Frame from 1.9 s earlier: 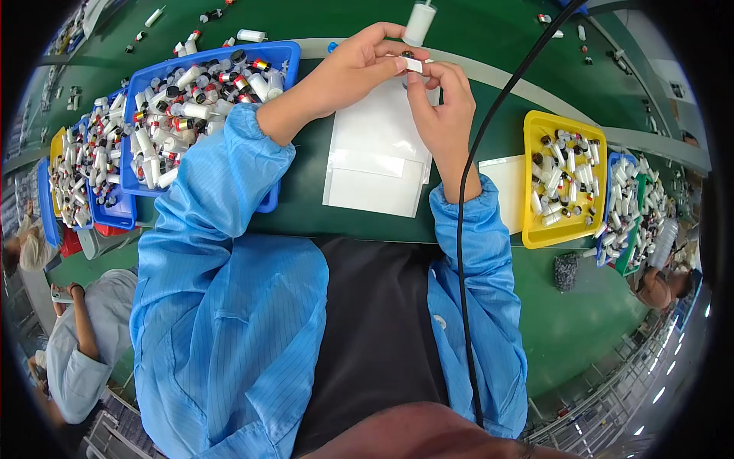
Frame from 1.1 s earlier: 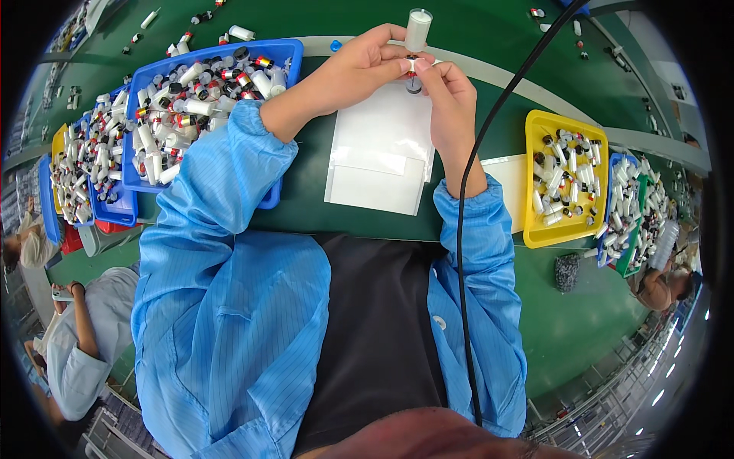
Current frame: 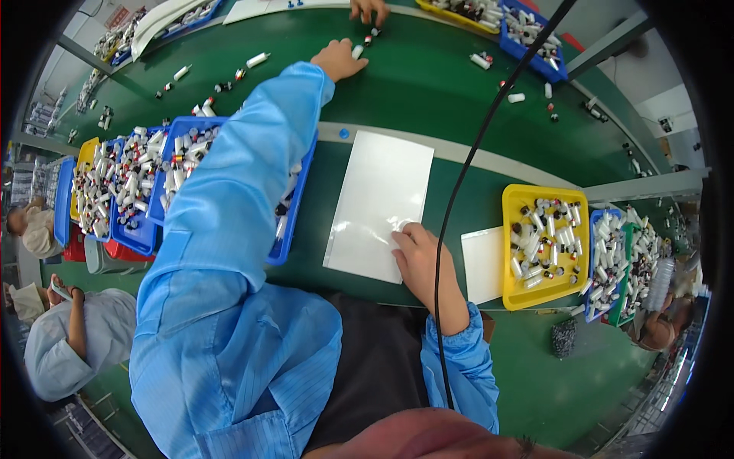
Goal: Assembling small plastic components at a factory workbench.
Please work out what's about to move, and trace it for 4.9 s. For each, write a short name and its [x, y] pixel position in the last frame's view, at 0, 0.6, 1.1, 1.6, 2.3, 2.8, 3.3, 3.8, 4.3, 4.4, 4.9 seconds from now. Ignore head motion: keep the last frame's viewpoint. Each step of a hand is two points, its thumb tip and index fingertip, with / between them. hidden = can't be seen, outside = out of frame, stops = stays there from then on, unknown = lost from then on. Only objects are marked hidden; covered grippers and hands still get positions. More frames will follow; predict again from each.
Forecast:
white tube with wired red-black cell: [358, 50] [352, 75] [386, 123] [393, 126] [384, 129] [390, 139] [381, 155] [348, 111] [316, 72] stops
white tube with wired red-black cell: [479, 61] [479, 61] [479, 61] [479, 61] [479, 61] [479, 61] [479, 61] [479, 61] [479, 61] [479, 61] [458, 83]
small white sticker strip: hidden hidden [415, 137] [435, 138] [416, 153] [403, 162] [407, 159] hidden hidden hidden hidden
left hand: [363, 62]/[346, 46] [350, 58]/[366, 83] [389, 135]/[414, 134] [405, 168]/[419, 146] [398, 153]/[411, 144] [400, 163]/[415, 154] [407, 168]/[421, 155] [332, 78]/[341, 62] [451, 88]/[452, 65] [452, 87]/[450, 68] [450, 80]/[455, 105]
right hand: [400, 253]/[400, 238] [419, 203]/[426, 201] [383, 176]/[414, 146] [405, 173]/[435, 147] [420, 164]/[425, 156] [412, 164]/[413, 160] [416, 165]/[418, 151] [411, 251]/[409, 236] [409, 258]/[408, 240] [408, 257]/[410, 244] [418, 236]/[431, 226]

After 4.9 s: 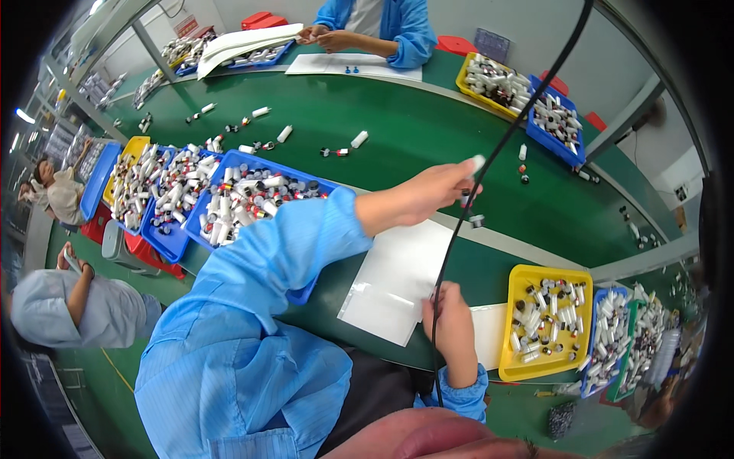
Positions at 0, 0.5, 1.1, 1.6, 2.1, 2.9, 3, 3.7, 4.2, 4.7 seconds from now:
white tube with wired red-black cell: [475, 166] [414, 195] [414, 196] [416, 199] [420, 209] [422, 212] [421, 213] [400, 161] stops
white tube with wired red-black cell: hidden hidden hidden hidden hidden [379, 210] [379, 210] [379, 210] [376, 195] [355, 180]
small white sticker strip: hidden [443, 206] [454, 213] [436, 230] [425, 237] [426, 238] [426, 239] hidden hidden hidden
left hand: [469, 162]/[472, 185] [408, 196]/[430, 209] [422, 228]/[431, 212] [421, 228]/[433, 213] [419, 236]/[435, 222] [424, 238]/[441, 226] [423, 237]/[440, 225] [354, 180]/[369, 166] [341, 143]/[344, 143] [451, 148]/[455, 137]
right hand: [427, 301]/[439, 293] [415, 236]/[442, 215] [422, 243]/[450, 221] [438, 237]/[444, 233] [431, 238]/[433, 236] [437, 234]/[431, 227] [436, 235]/[429, 229] [431, 263]/[435, 261] [411, 317]/[414, 304] [413, 335]/[415, 322]

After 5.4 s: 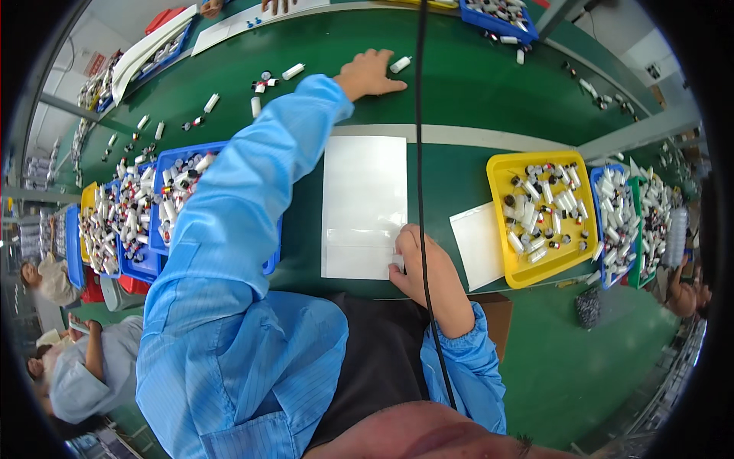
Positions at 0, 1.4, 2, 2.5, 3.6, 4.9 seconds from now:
white tube with wired red-black cell: [400, 64] [334, 94] [335, 103] [351, 111] [336, 139] [285, 66]
small white sticker strip: hidden [399, 115] [387, 124] [370, 140] [373, 150] hidden
left hand: [408, 88]/[396, 64] [356, 126]/[359, 104] [359, 134]/[367, 116] [365, 147]/[372, 128] [368, 149]/[380, 135] [362, 214]/[382, 167]
right hand: [402, 262]/[407, 248] [388, 145]/[402, 124] [387, 137]/[393, 130] [381, 142]/[381, 140] [380, 141]/[372, 136] [382, 140]/[386, 144]

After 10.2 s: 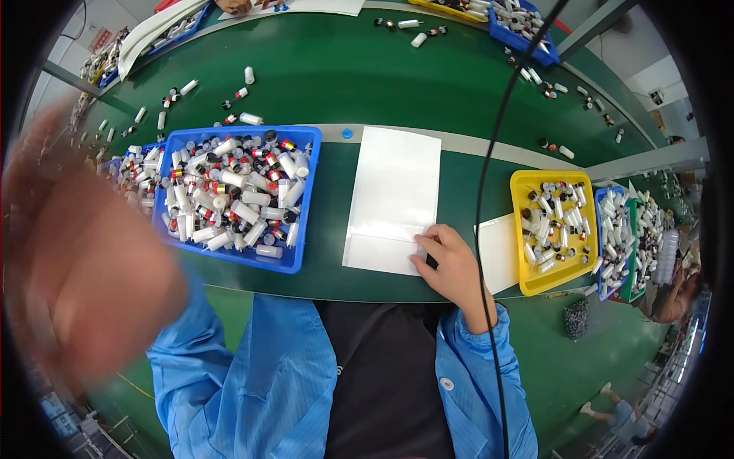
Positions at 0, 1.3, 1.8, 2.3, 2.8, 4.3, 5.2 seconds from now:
white tube with wired red-black cell: [419, 39] [402, 59] [372, 112] [387, 106] [387, 106] [425, 103] [325, 75]
small white sticker strip: hidden [464, 127] [416, 123] [434, 123] [416, 148] [405, 131] hidden
right hand: [422, 255]/[421, 240] [403, 181]/[452, 137] [384, 173]/[413, 132] [403, 163]/[429, 131] [427, 152]/[429, 148] [424, 161]/[422, 153] [402, 258]/[404, 241]

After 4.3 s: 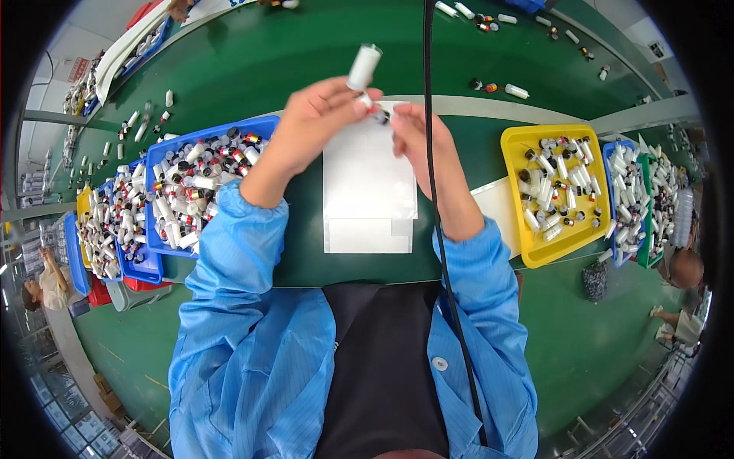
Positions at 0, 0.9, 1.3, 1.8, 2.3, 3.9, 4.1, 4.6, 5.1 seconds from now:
white tube with wired red-black cell: [364, 67] [249, 65] stops
white tube with wired red-black cell: [516, 91] [516, 91] [456, 70] [390, 140] [330, 78] [361, 95] [364, 90] [382, 92] [381, 93]
small white sticker strip: hidden hidden hidden hidden [377, 103] [377, 128] [382, 126] [381, 132] [378, 137]
left hand: [359, 100]/[366, 79] [498, 97]/[491, 83] [444, 98]/[445, 97] [378, 141]/[385, 157] [335, 96]/[367, 91] [371, 136]/[386, 107] [378, 138]/[389, 99] [378, 141]/[388, 110] [380, 144]/[389, 114]
right hand: [392, 130]/[391, 121] [386, 238]/[386, 219] [391, 231]/[391, 221] [402, 223]/[403, 216] [368, 146]/[383, 110] [380, 129]/[383, 127] [388, 132]/[394, 129] [386, 137]/[392, 134] [382, 147]/[389, 141]

